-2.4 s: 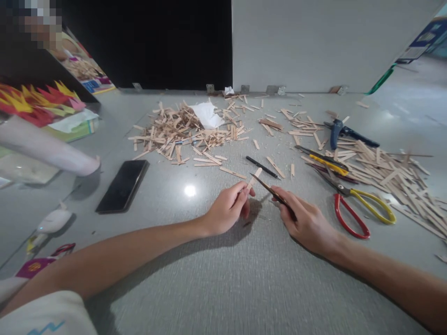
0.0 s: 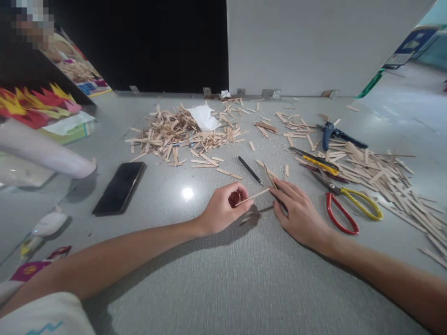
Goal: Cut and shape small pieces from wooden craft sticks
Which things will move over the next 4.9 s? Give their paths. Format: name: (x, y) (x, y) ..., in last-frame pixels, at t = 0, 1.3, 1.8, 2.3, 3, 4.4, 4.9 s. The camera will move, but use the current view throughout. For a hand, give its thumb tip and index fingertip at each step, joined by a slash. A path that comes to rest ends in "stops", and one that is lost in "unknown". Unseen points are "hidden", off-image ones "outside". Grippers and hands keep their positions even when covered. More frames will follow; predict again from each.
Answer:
wooden craft stick: (253, 196) (244, 194) (249, 161) (290, 180) (295, 194) (294, 198) (289, 193)
scissors with red and yellow handles: (334, 190) (336, 193) (355, 212) (319, 274) (323, 271) (317, 272) (313, 268)
left hand: (252, 201)/(244, 204) (253, 194)/(255, 197) (247, 168)/(256, 173) (272, 193)/(282, 190) (276, 206)/(285, 202) (279, 211)/(287, 207) (278, 209)/(280, 207)
right hand: (274, 200)/(264, 190) (348, 208)/(341, 208) (330, 214)/(349, 222) (315, 302)/(312, 297) (305, 289)/(319, 305) (295, 278)/(331, 300) (293, 278)/(323, 298)

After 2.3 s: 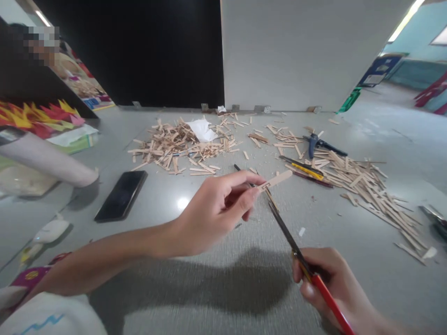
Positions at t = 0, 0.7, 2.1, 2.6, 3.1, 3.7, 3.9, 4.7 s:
wooden craft stick: (274, 181) (279, 193) (278, 197) (274, 193) stops
left hand: (259, 192)/(268, 191) (263, 203)/(272, 200) (266, 208)/(274, 206) (265, 206)/(268, 205) stops
right hand: (297, 283)/(301, 289) (291, 276)/(307, 295) (285, 271)/(318, 290) (283, 271)/(311, 289) (283, 271)/(313, 292) (280, 266)/(311, 286) stops

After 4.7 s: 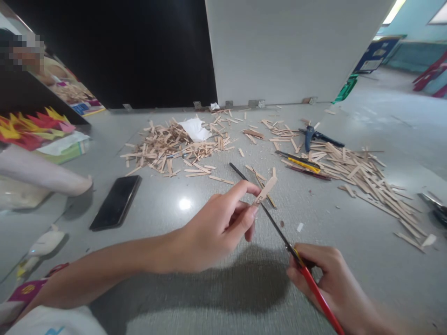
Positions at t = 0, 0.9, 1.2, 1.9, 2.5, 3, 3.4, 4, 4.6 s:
wooden craft stick: (265, 191) (271, 193) (272, 196) (266, 194) (266, 194) (255, 172) (255, 169) (263, 182) (253, 184)
scissors with red and yellow handles: (294, 253) (299, 257) (299, 258) (294, 254) (294, 253) (295, 255) (295, 261) stops
left hand: (260, 209)/(263, 204) (259, 210)/(267, 206) (261, 212)/(269, 207) (257, 211)/(264, 206) (259, 210)/(266, 206) (252, 191)/(254, 187) (251, 186)/(252, 182) (243, 188)/(263, 182) (247, 194)/(257, 184)
right hand: (278, 262)/(312, 283) (283, 265)/(313, 288) (282, 266)/(314, 289) (282, 261)/(309, 280) (280, 260)/(307, 279) (282, 258)/(305, 283) (283, 261)/(307, 287) (281, 265)/(301, 283) (282, 266)/(299, 281)

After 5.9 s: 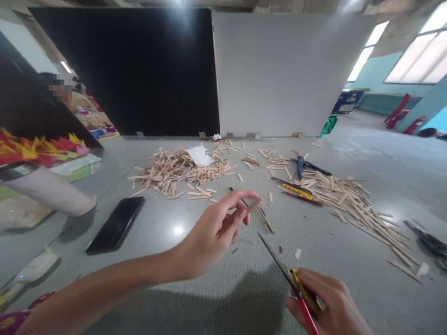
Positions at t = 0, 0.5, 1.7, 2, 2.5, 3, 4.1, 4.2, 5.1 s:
wooden craft stick: (251, 206) (256, 201) (265, 213) (264, 210) (267, 216) (266, 217) (268, 222) stops
scissors with red and yellow handles: (295, 286) (293, 269) (301, 281) (301, 281) (301, 285) (301, 286) (299, 287) (299, 287) (302, 291)
left hand: (248, 209)/(256, 199) (250, 221)/(264, 216) (257, 229)/(271, 217) (258, 231)/(271, 214) (257, 236)/(273, 222) (256, 237)/(274, 225) (258, 241)/(277, 230) (258, 241)/(276, 230) (275, 234)/(273, 242)
right hand: (283, 287)/(303, 310) (282, 278)/(309, 304) (284, 295)/(307, 316) (286, 291)/(315, 321) (286, 293)/(313, 324) (285, 295)/(315, 322) (284, 295)/(320, 318) (284, 293)/(321, 317) (288, 298)/(326, 322)

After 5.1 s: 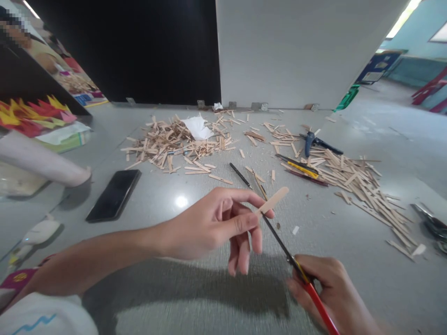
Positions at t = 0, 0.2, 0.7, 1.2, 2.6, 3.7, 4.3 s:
wooden craft stick: (272, 202) (276, 202) (257, 206) (250, 187) (274, 200) stops
scissors with red and yellow handles: (296, 267) (298, 267) (289, 257) (284, 246) (296, 262) (293, 259) (293, 258)
left hand: (278, 217)/(274, 223) (282, 219)/(279, 223) (257, 198)/(258, 201) (248, 194)/(248, 203) (257, 207)/(264, 214) (261, 211)/(262, 214) (262, 211)/(263, 215)
right hand: (282, 272)/(317, 295) (284, 272)/(317, 298) (284, 257)/(306, 290) (277, 248)/(292, 264) (280, 267)/(309, 290) (280, 270)/(302, 291) (282, 276)/(302, 290)

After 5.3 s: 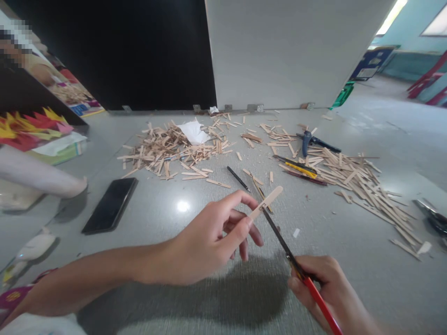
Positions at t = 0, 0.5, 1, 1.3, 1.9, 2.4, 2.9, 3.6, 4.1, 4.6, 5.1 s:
wooden craft stick: (266, 202) (261, 203) (256, 207) (258, 204) (253, 196) (255, 201) (255, 204) (255, 206) (259, 202) (257, 202) (254, 199)
left hand: (262, 219)/(258, 217) (260, 220)/(262, 228) (244, 222)/(252, 228) (240, 220)/(249, 223) (253, 215)/(250, 213) (251, 220)/(250, 215) (250, 225)/(254, 215) (253, 227)/(261, 212) (249, 223)/(257, 214) (241, 216)/(248, 215) (254, 219)/(261, 206)
right hand: (275, 277)/(313, 296) (275, 271)/(312, 294) (270, 273)/(309, 295) (274, 274)/(311, 302) (297, 277)/(298, 299) (305, 291)/(298, 307) (298, 284)/(300, 310) (286, 278)/(306, 318) (276, 271)/(302, 305) (276, 263)/(303, 309) (292, 269)/(297, 293)

